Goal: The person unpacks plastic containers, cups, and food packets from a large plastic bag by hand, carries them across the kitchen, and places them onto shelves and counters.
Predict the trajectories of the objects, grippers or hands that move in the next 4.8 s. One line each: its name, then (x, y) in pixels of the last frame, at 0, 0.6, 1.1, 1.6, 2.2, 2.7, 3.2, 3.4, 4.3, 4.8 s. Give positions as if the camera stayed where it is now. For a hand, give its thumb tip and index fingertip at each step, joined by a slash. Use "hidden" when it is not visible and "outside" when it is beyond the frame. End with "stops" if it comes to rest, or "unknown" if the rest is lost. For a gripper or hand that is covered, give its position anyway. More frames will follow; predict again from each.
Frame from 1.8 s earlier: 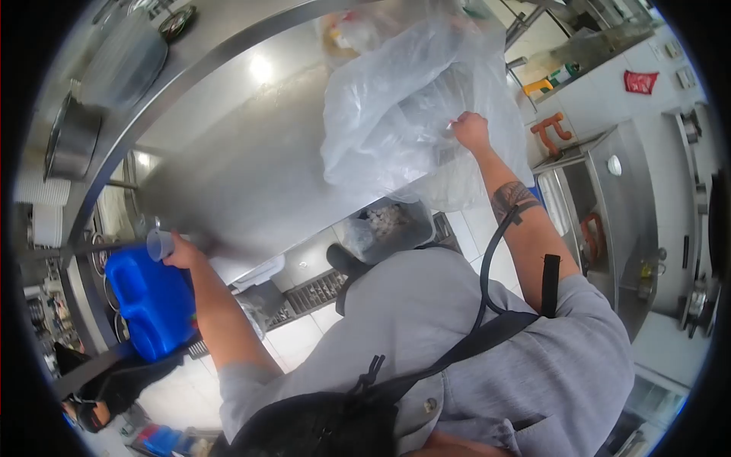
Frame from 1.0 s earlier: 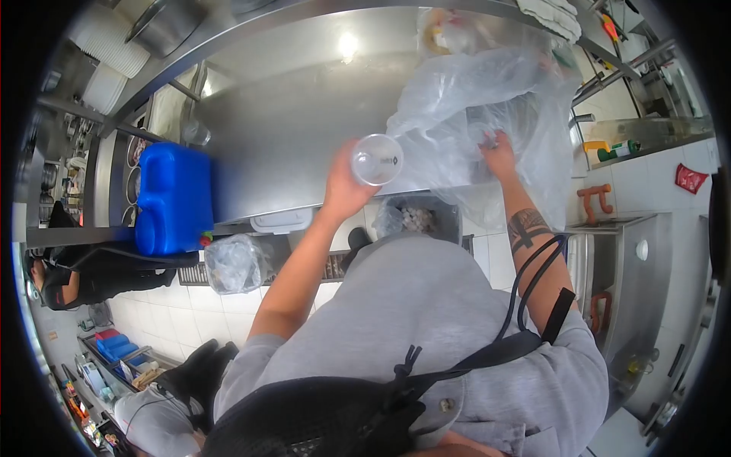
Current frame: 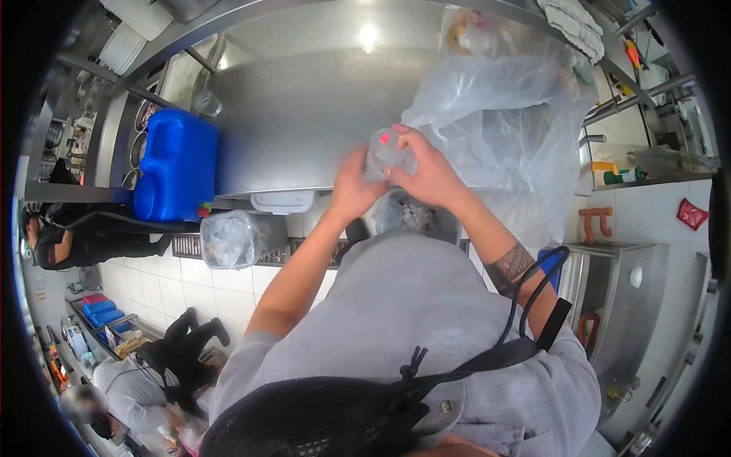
clear plastic cup: (380, 161) (376, 166) (353, 164) (307, 155) (221, 139) (228, 138) stops
clear cup lid with red plug: (389, 151) (378, 158) (350, 159) (296, 150) (216, 136) stops
large translucent plastic bag: (500, 128) (500, 128) (500, 128) (500, 128) (500, 128) (500, 128) (500, 128) (500, 125) (549, 142) (601, 143)
container with mustard-yellow lid: (465, 39) (465, 39) (465, 39) (465, 39) (465, 39) (465, 39) (465, 39) (465, 39) (465, 39) (465, 58)
left hand: (388, 181)/(371, 147) (382, 187)/(377, 148) (370, 188)/(361, 141) (326, 174)/(310, 137) (239, 137)/(218, 138) (267, 163)/(246, 158) (456, 170)/(464, 151) (471, 105)/(464, 70) (505, 76)/(524, 40) (567, 70)/(576, 38)
right hand: (397, 164)/(408, 148) (392, 180)/(386, 140) (364, 182)/(346, 143) (305, 170)/(298, 124) (327, 185)/(330, 149) (374, 191)/(379, 168) (503, 152)/(510, 142) (527, 156)/(540, 147) (501, 63)/(496, 61) (489, 36)/(486, 38)

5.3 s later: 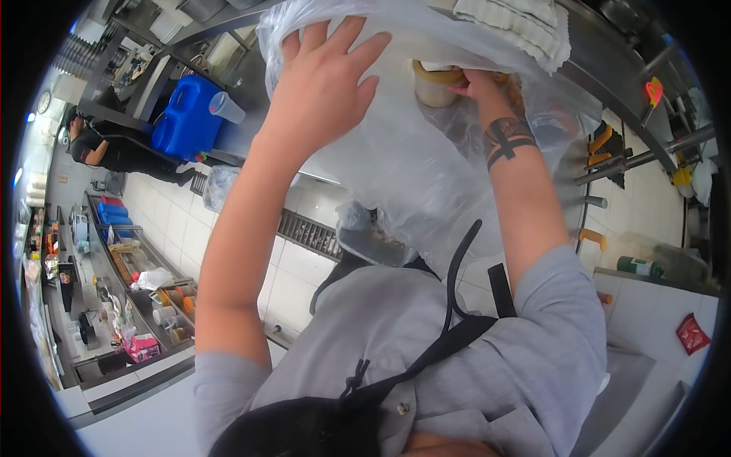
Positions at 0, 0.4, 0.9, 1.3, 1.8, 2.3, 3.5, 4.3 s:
large translucent plastic bag: (423, 143) (428, 145) (435, 156) (444, 146) stops
container with mustard-yellow lid: (437, 82) (446, 82) (488, 145) (486, 191) (476, 189) (529, 159) (247, 203) (285, 161)
white and red food packet: (437, 64) (464, 89) (500, 130) (494, 172) (493, 159) (355, 123) (206, 231) (202, 278)
left hand: (368, 72)/(379, 32) (368, 89)/(388, 49) (430, 117)/(446, 84) (484, 198)/(485, 143) (485, 178)/(484, 141) (345, 125)/(345, 98) (201, 232)/(212, 215) (205, 283)/(213, 274)
right hand: (457, 53)/(459, 59) (485, 51)/(479, 55) (513, 153)/(506, 150) (498, 186)/(496, 184) (496, 187)/(496, 187) (570, 170)/(564, 167) (250, 201)/(253, 197) (286, 156)/(289, 159)

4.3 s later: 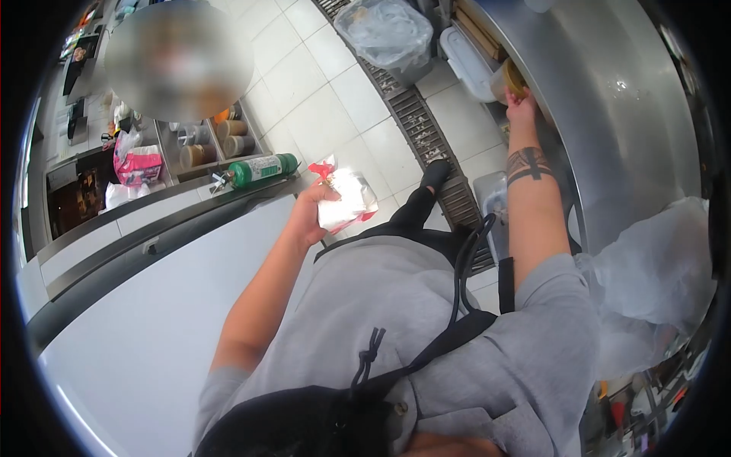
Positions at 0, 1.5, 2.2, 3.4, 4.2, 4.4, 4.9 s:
large translucent plastic bag: (645, 286) (645, 286) (645, 286) (642, 297) (634, 348) (642, 347) (647, 347)
white and red food packet: (345, 198) (556, 236) (681, 127) hidden hidden hidden hidden
left hand: (335, 197)/(348, 177) (543, 266)/(561, 227) (675, 133)/(677, 111) (620, 305)/(637, 289) (683, 344)/(687, 338) unknown
right hand: (524, 87)/(520, 88) (563, 256)/(561, 230) (559, 292)/(557, 276) (640, 338)/(641, 327) (660, 383)/(666, 384) (653, 373)/(661, 368) (629, 293)/(639, 281)

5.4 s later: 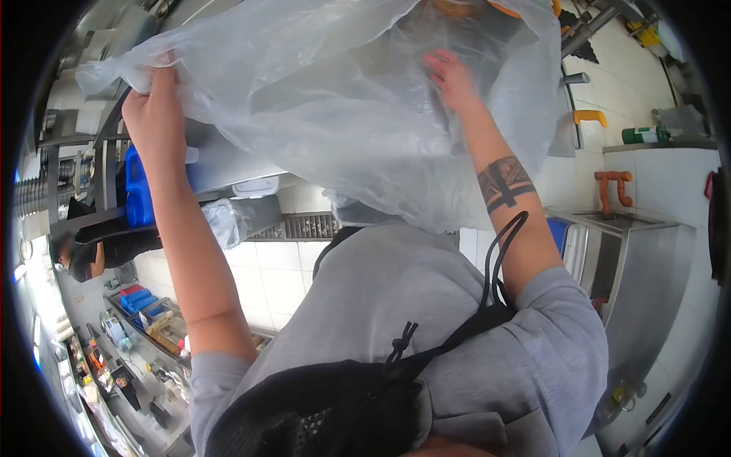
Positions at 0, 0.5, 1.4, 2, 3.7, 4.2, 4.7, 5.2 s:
large translucent plastic bag: (365, 97) (375, 92) (335, 50) (345, 65) (432, 54) stops
jar with orange lid: (506, 8) hidden hidden hidden (340, 214) (279, 337) (269, 318) (261, 301)
clear tub of shredded food: (455, 8) (455, 8) hidden hidden (322, 188) (231, 329) (205, 350) (219, 340)
left hand: (170, 54)/(178, 67) (172, 28)/(183, 43) unknown
right hand: (431, 67)/(430, 53) (453, 64)/(453, 60) outside outside (335, 217)/(322, 212) (244, 339)/(242, 332) (221, 357)/(219, 351) (239, 337)/(240, 330)

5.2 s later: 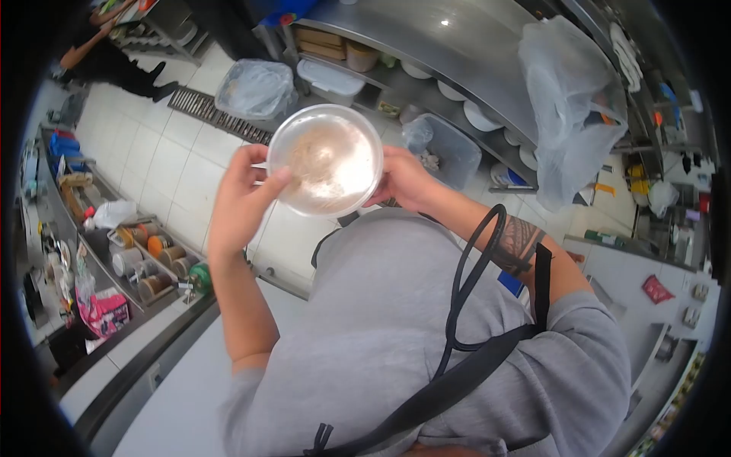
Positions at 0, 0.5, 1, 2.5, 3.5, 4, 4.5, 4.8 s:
jar with orange lid: (383, 159) (356, 145) (353, 101) (386, 81) (379, 76) stops
clear tub of shredded food: (326, 160) (314, 169) (292, 178) (249, 188) (258, 178) (299, 166) (320, 162) (328, 142)
left hand: (287, 170)/(277, 156) (276, 179)/(278, 184) (253, 165)/(256, 163) (225, 183)/(231, 181) (234, 177)/(241, 170) (286, 177)/(287, 169) (308, 171)/(310, 165) (316, 151)/(319, 143)
right hand: (370, 173)/(368, 167) (363, 169)/(364, 164) (369, 107)/(364, 106) (395, 84)/(389, 82) (387, 80)/(383, 80) (379, 79)/(380, 95) (376, 79)/(372, 97) (376, 75)/(373, 93)

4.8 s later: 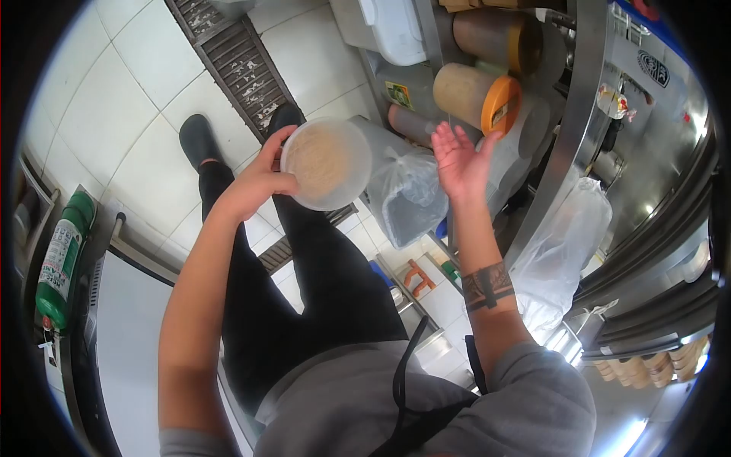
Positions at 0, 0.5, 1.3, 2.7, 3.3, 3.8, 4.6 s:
jar with orange lid: (477, 98) (478, 100) (491, 77) (493, 44) stops
clear tub of shredded food: (324, 163) (395, 115) (430, 65) (423, 54) (421, 64) (419, 69) (509, 95)
left hand: (295, 184)/(296, 132) (371, 135)/(360, 87) (418, 95)/(397, 31) (409, 84)/(385, 18) (404, 93)/(384, 28) (402, 97)/(384, 31) (466, 123)/(461, 64)
right hand: (500, 132)/(458, 128) (500, 120)/(479, 108) (496, 93)/(481, 82) (501, 66)/(480, 55) (507, 65)/(484, 56) (512, 64)/(490, 52) (536, 121)/(516, 88)

